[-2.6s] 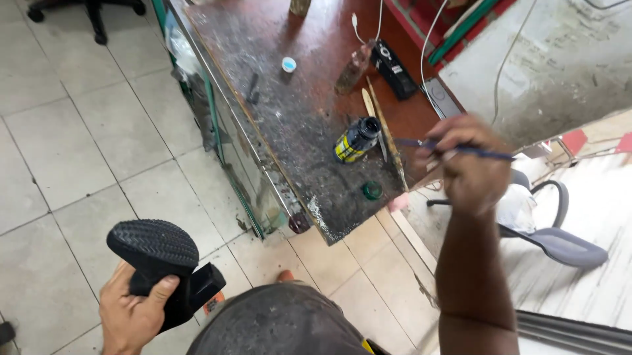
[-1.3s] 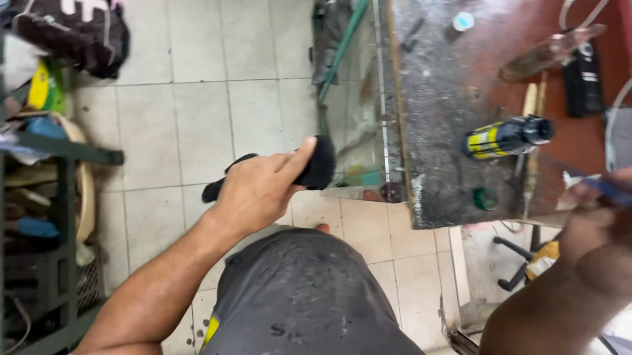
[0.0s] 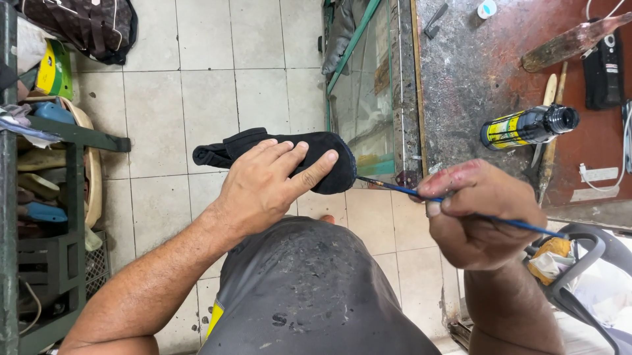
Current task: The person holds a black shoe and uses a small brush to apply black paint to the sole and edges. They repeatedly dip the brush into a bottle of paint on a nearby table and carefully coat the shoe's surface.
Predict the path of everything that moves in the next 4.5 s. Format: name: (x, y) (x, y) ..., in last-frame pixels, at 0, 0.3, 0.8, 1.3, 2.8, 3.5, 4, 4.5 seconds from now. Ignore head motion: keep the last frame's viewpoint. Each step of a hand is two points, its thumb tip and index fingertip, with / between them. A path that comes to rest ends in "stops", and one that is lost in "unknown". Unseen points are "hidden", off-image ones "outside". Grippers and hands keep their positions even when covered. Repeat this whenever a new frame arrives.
black heeled ankle boot: (278, 158) (277, 159) (286, 150) (287, 151) (293, 182) (292, 184) (281, 162) (286, 160)
thin blue paintbrush: (462, 207) (427, 240) (462, 203) (456, 174) (440, 220) (435, 219) (443, 190) (425, 159)
left hand: (319, 193)/(330, 155) (292, 170)/(329, 151) (311, 172)/(337, 166) (313, 183)/(338, 180) (288, 196)/(322, 159) (287, 199)/(323, 161) (296, 182)/(328, 176) (304, 200)/(328, 201)
right hand: (433, 201)/(445, 211) (419, 224)/(413, 244) (436, 196)/(445, 207) (432, 171)/(441, 176) (416, 211)/(418, 222) (407, 207)/(417, 219) (424, 191)/(426, 197) (412, 157)/(414, 160)

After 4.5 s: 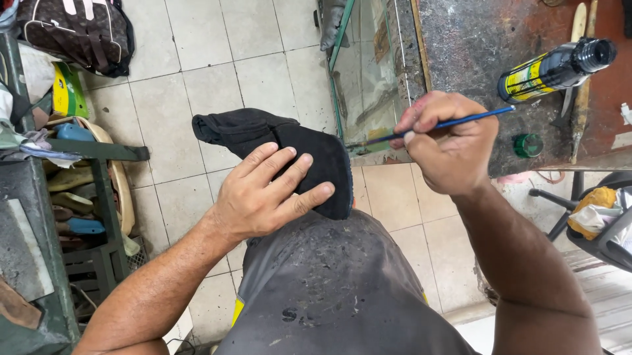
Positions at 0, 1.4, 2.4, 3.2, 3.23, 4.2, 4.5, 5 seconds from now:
black heeled ankle boot: (281, 151) (237, 117) (312, 132) (365, 152) (363, 154) (336, 162) (333, 162) (332, 155)
thin blue paintbrush: (431, 128) (372, 149) outside outside outside (506, 103) (496, 108) (474, 171)
left hand: (306, 189)/(331, 188) (260, 165)/(274, 176) (309, 128)/(298, 75) (372, 129)/(364, 80) (372, 130)/(365, 81) (348, 147)/(349, 86) (344, 147)/(345, 86) (340, 131)/(334, 75)
right hand: (417, 128)/(419, 131) (352, 150)/(353, 144) outside outside outside (478, 98)/(497, 108) (470, 103)/(479, 113) (458, 163)/(459, 174)

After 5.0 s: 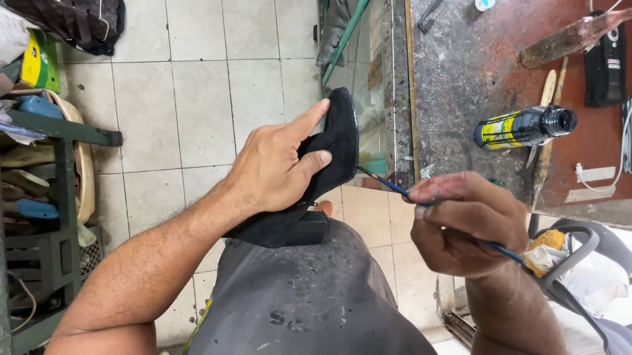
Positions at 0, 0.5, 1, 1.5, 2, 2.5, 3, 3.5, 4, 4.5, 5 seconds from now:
black heeled ankle boot: (311, 177) (317, 178) (322, 169) (323, 174) (330, 176) (308, 177) (326, 179) (307, 188) (295, 207) (296, 203) (305, 179)
thin blue paintbrush: (442, 215) (438, 215) (434, 214) (447, 203) (465, 204) (465, 184) (446, 209) (397, 238) outside outside outside
left hand: (322, 155)/(323, 100) (327, 159)/(328, 104) (327, 166)/(332, 112) (324, 175)/(335, 123) (317, 188)/(338, 149) (300, 192)/(343, 170) (316, 188)/(335, 150) (318, 166)/(317, 118) (311, 181)/(301, 144) (308, 194)/(297, 152) (319, 169)/(317, 119)
right hand: (429, 204)/(428, 217) (423, 204)/(426, 213) (411, 196)/(420, 211) (421, 186)/(435, 200) (434, 182)/(438, 197) (443, 179)/(446, 191) (423, 194)/(428, 207) (390, 225)/(386, 239) outside (618, 124)/(618, 119) outside

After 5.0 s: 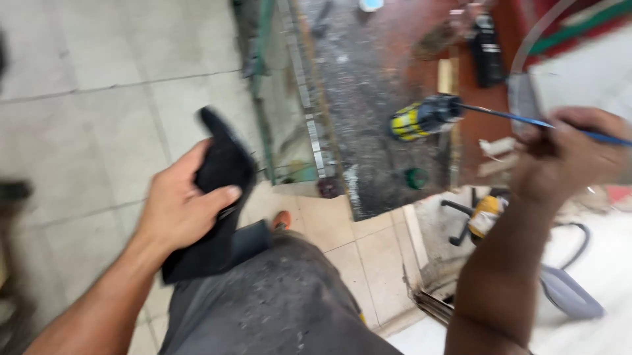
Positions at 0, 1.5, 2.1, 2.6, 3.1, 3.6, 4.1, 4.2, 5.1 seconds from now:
black heeled ankle boot: (219, 207) (233, 200) (244, 179) (234, 189) (227, 196) (224, 189) (227, 191) (226, 193) (227, 201)
thin blue paintbrush: (545, 124) (352, 210) (328, 218) (324, 227) (313, 242) (311, 262) (326, 233) (325, 234) (339, 224)
left hand: (233, 193)/(222, 140) (241, 201)/(235, 138) (243, 203)/(242, 144) (242, 196)/(231, 136) (237, 195)/(225, 135) (238, 192)/(223, 132) (240, 192)/(226, 134) (238, 193)/(228, 134) (238, 204)/(233, 145)
right hand: (549, 129)/(564, 123) (337, 202)/(345, 213) (315, 205)/(323, 220) (312, 216)/(316, 228) (302, 231)/(307, 241) (295, 257)/(302, 262) (313, 219)/(318, 233) (312, 220)/(318, 235) (324, 204)/(327, 221)

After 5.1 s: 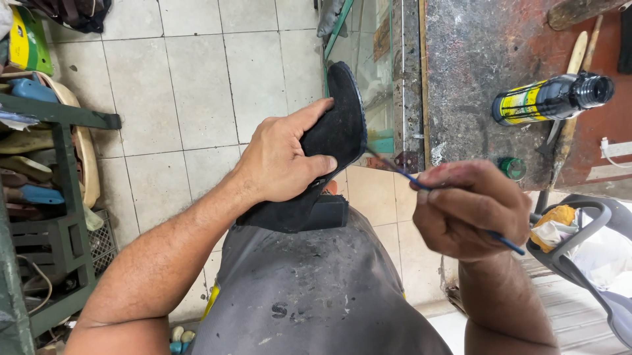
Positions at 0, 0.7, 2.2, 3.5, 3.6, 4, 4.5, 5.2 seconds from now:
black heeled ankle boot: (316, 158) (331, 159) (136, 174) outside outside outside outside outside
thin blue paintbrush: (444, 200) (471, 155) (313, 132) outside outside outside outside outside
left hand: (327, 162)/(330, 102) (317, 176)/(340, 123) (145, 178)/(112, 139) outside outside outside outside outside
right hand: (429, 177)/(433, 195) (452, 139)/(457, 157) (317, 137)/(312, 135) outside outside outside outside outside

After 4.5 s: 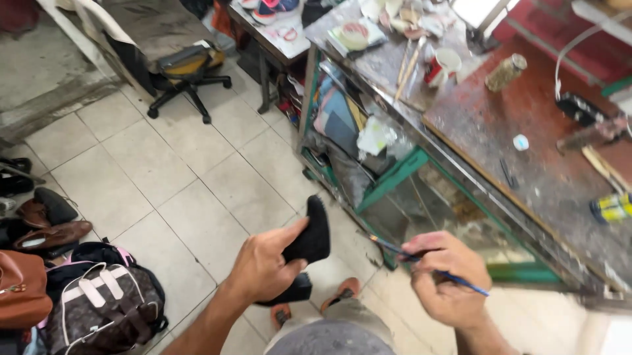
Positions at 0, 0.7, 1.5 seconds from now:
black heeled ankle boot: (301, 251) (450, 338) (499, 335)
thin blue paintbrush: (430, 266) outside outside
left hand: (297, 262)/(306, 215) (424, 349)/(461, 311) (512, 344)/(501, 291)
right hand: (419, 259)/(418, 268) outside outside

